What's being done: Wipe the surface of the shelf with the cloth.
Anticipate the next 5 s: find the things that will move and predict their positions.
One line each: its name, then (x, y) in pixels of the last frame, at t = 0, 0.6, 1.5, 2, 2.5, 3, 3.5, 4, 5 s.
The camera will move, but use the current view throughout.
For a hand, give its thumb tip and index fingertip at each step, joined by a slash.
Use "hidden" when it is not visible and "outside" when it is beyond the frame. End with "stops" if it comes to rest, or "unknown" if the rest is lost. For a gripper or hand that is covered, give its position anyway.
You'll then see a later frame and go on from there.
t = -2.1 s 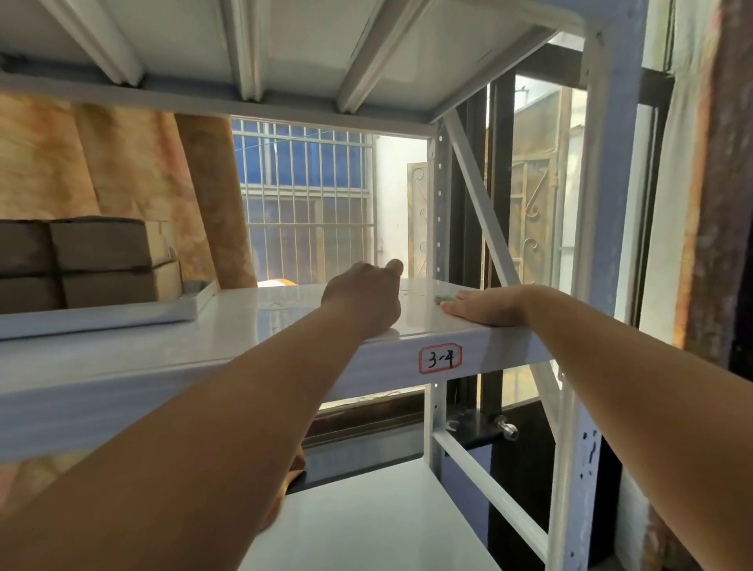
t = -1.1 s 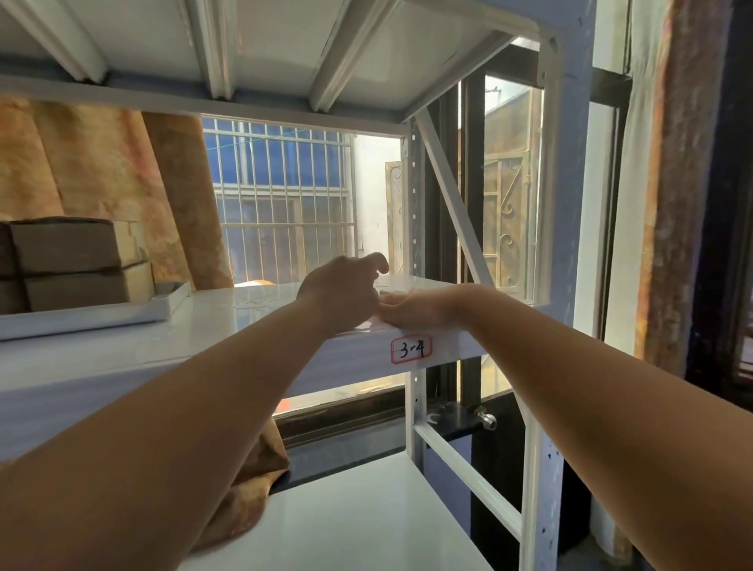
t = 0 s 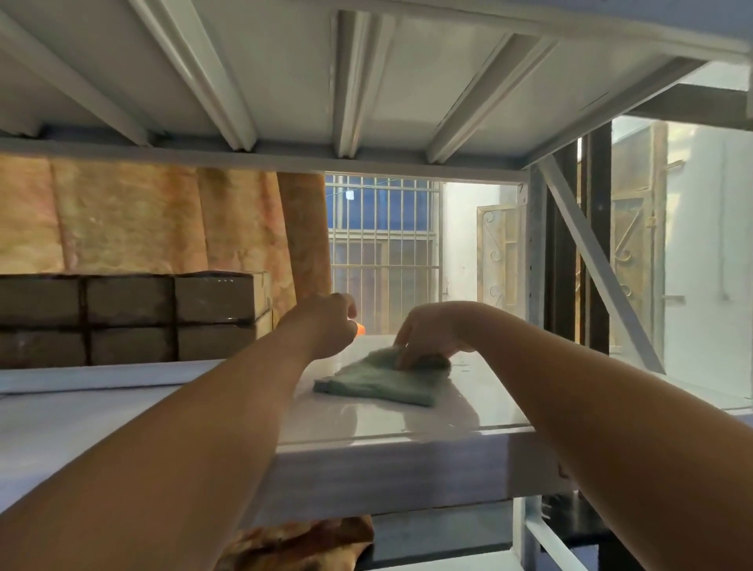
green cleaning cloth: (386, 378) (422, 360) (395, 353) (365, 391) (390, 395) (431, 382) (389, 390) (336, 394) (431, 392)
left hand: (350, 317)/(356, 312) (354, 311)/(359, 306) (307, 243)/(304, 232) (327, 297)/(333, 294) (330, 298)/(334, 300) (317, 271)/(308, 285) (228, 307)/(243, 310) (202, 332)/(217, 338) (378, 317)/(381, 314)
right hand: (395, 366)/(395, 352) (450, 339)/(448, 337) (355, 287)/(354, 296) (345, 369)/(366, 341) (364, 376)/(392, 340) (323, 384)/(315, 366) (264, 385)/(266, 382) (179, 393)/(199, 400) (426, 377)/(409, 365)

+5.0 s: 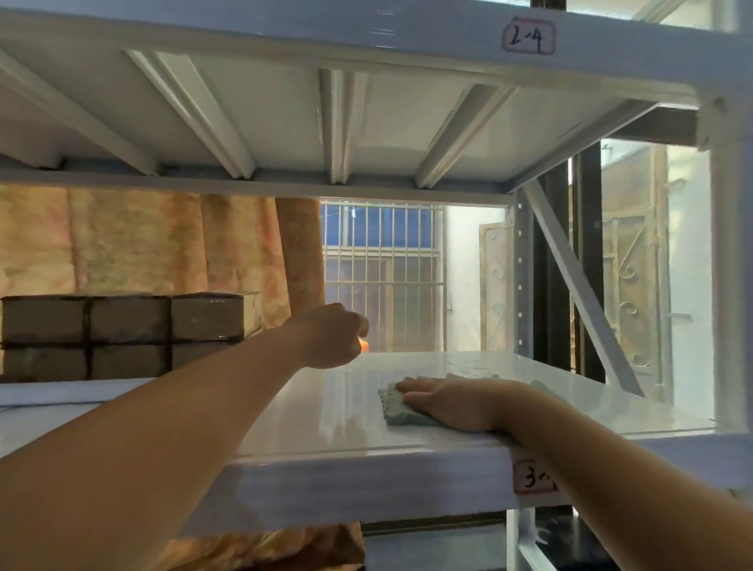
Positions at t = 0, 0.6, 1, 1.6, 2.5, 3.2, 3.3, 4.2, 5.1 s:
green cleaning cloth: (407, 407) (353, 391) (342, 378) (349, 384) (437, 397) (442, 409) (445, 404) (368, 433) (370, 368)
left hand: (361, 335)/(366, 332) (338, 332)/(348, 331) (318, 326)/(331, 322) (325, 330)/(341, 324) (384, 341)/(395, 340) (384, 347)/(401, 337) (389, 349)/(403, 338) (363, 319)/(376, 318) (326, 329)/(343, 329)
right hand: (401, 393)/(389, 382) (331, 369)/(336, 363) (331, 360)/(341, 356) (335, 365)/(343, 359) (428, 383)/(438, 372) (432, 395)/(436, 370) (439, 392)/(443, 369) (344, 412)/(342, 396) (326, 350)/(337, 345)

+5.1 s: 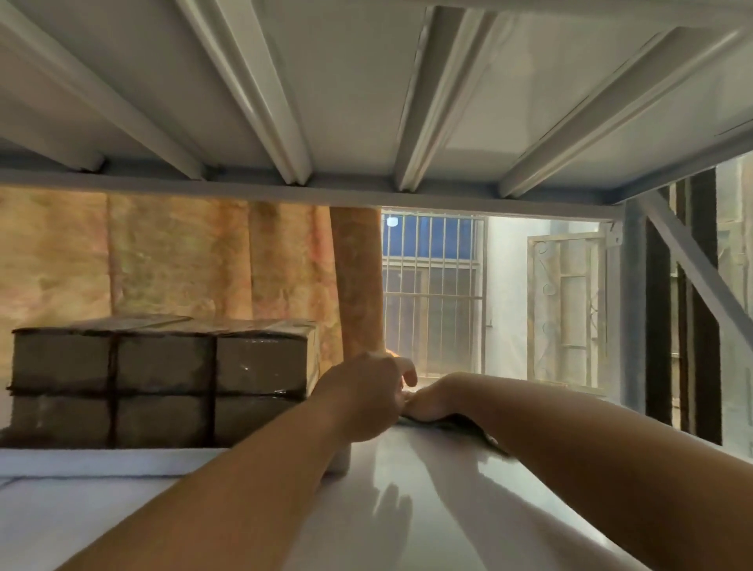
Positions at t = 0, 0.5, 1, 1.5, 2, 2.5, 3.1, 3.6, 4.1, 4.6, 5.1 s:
green cleaning cloth: (441, 421) (448, 412) (390, 458) (452, 516) (489, 533) (540, 488) (509, 414) (513, 411) (565, 445) (739, 544) (708, 502)
left hand: (398, 378)/(418, 377) (397, 376)/(411, 381) (415, 381)/(395, 405) (465, 398)/(468, 391) (529, 407)/(524, 418) (591, 374)/(583, 379) (497, 368)/(517, 364) (507, 405)/(511, 399) (511, 398)/(519, 405) (624, 430)/(630, 407) (659, 462)/(662, 434)
right hand: (388, 396)/(396, 386) (381, 387)/(390, 384) (369, 440)/(366, 418) (436, 506)/(441, 458) (479, 520)/(468, 476) (529, 472)/(503, 439) (500, 402)/(494, 389) (490, 400)/(493, 391) (553, 433)/(538, 412) (736, 533)/(649, 469) (674, 478)/(627, 451)

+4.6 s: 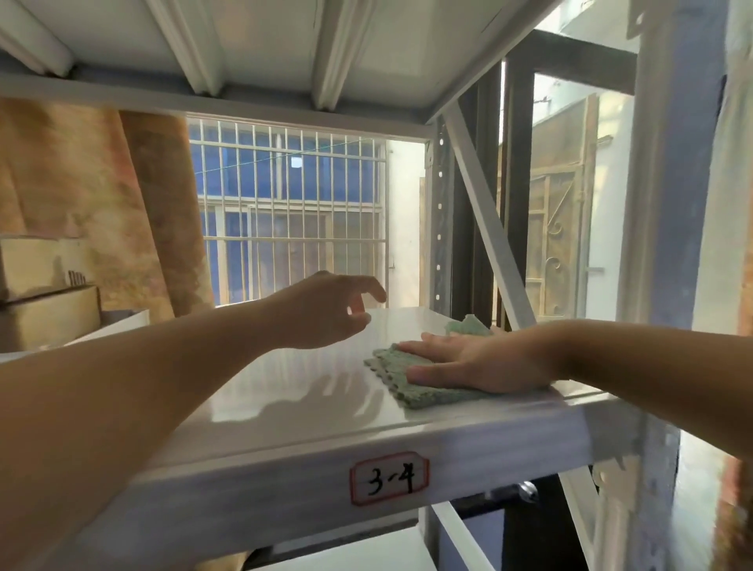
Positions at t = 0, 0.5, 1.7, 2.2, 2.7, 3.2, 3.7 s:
green cleaning cloth: (424, 384) (428, 362) (415, 322) (370, 313) (401, 320) (420, 336) (441, 358)
left hand: (371, 314)/(386, 296) (392, 335)/(407, 315) (368, 331)/(372, 335) (343, 320)/(345, 320) (335, 320)/(337, 324) (372, 326)/(372, 329) (395, 321)/(399, 318)
right hand: (403, 372)/(389, 343) (395, 344)/(388, 335) (367, 314)/(379, 312) (362, 296)/(382, 306) (368, 307)/(402, 307) (395, 324)/(419, 321) (427, 344)/(428, 330)

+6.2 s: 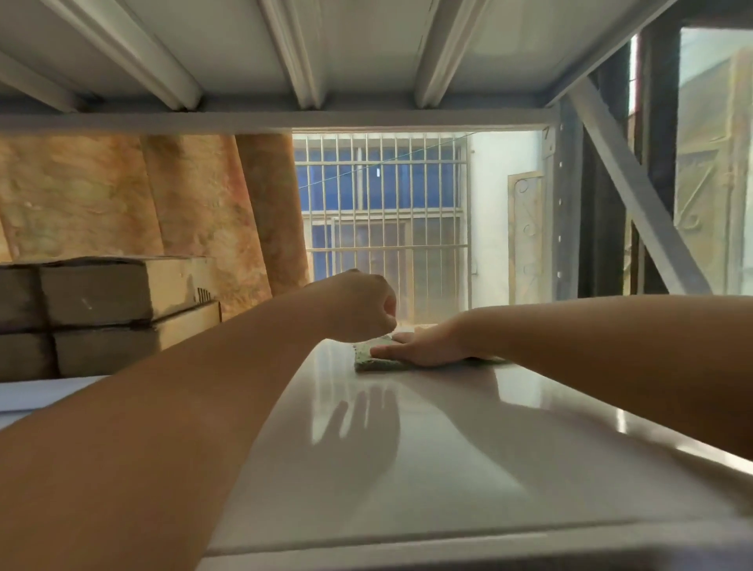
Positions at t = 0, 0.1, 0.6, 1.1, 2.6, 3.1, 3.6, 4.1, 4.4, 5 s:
green cleaning cloth: (382, 359) (400, 368) (509, 489) (525, 480) (467, 334) (525, 367) (606, 436) (655, 417) (651, 420) (554, 404)
left hand: (393, 318)/(393, 322) (405, 316)/(404, 321) (486, 301)/(475, 313) (516, 315)/(507, 331) (437, 327)/(431, 336) (478, 332)/(470, 350) (613, 360)/(556, 370) (652, 432)/(603, 399) (612, 413)/(612, 408) (443, 371)/(470, 390)
right hand: (364, 350)/(379, 345) (380, 353)/(397, 346) (505, 472)/(449, 392) (507, 461)/(456, 395) (439, 328)/(464, 342) (509, 351)/(511, 343) (588, 421)/(538, 374) (744, 394)/(689, 395) (727, 384)/(692, 385) (592, 392)/(569, 388)

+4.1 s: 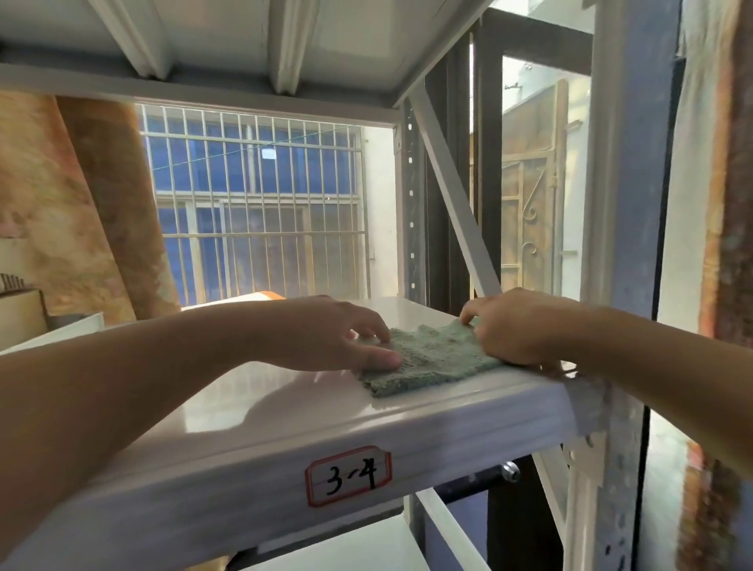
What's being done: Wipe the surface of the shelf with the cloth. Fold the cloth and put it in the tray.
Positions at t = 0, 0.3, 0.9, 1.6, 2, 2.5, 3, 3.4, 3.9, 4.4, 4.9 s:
green cleaning cloth: (433, 354) (431, 357) (367, 354) (312, 352) (301, 338) (251, 305) (281, 284) (272, 285) (301, 281) (302, 276) (303, 271)
left hand: (409, 360)/(400, 345) (395, 352)/(402, 350) (280, 337)/(300, 350) (201, 339)/(201, 336) (236, 308)/(252, 290) (262, 248)/(255, 246) (281, 238)/(268, 201) (275, 237)/(273, 227) (286, 224)/(280, 217) (289, 217)/(278, 228) (286, 209)/(287, 220)
right hand: (487, 331)/(466, 338) (481, 326)/(467, 331) (388, 340)/(384, 341) (408, 336)/(407, 337) (341, 268)/(349, 266) (257, 262)/(266, 235) (248, 241)/(259, 213) (243, 267)/(233, 181) (288, 217)/(284, 207) (300, 213)/(291, 205) (297, 193)/(292, 163)

